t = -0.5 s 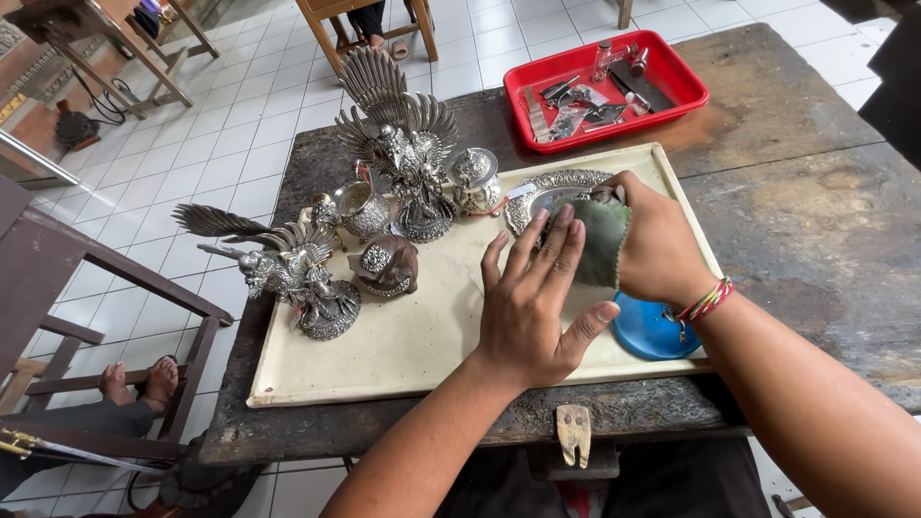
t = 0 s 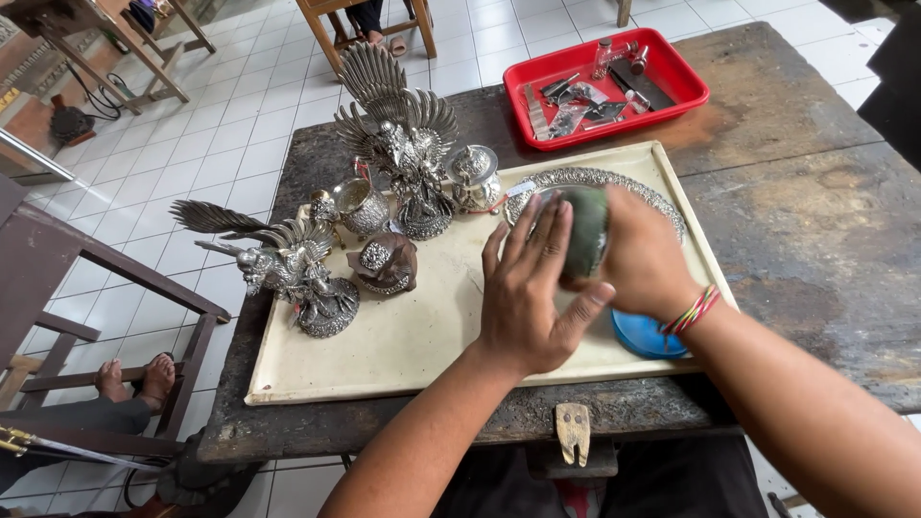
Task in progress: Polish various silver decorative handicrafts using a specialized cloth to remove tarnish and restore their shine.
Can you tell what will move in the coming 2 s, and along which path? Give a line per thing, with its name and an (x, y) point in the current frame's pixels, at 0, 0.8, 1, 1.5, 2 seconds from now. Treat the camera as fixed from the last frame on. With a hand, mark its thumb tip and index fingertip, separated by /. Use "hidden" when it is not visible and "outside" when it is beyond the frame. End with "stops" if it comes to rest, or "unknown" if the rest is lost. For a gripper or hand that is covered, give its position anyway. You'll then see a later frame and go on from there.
green polishing cloth: (583, 232) (570, 246) (572, 223) (569, 224) (586, 225)
left hand: (603, 292)/(568, 207) (602, 289)/(559, 207) (615, 324)/(549, 210) (601, 297)/(558, 211) (618, 322)/(576, 225)
right hand: (563, 280)/(563, 196) (560, 275)/(575, 225) (555, 267)/(586, 197) (565, 278)/(585, 214) (574, 259)/(599, 193)

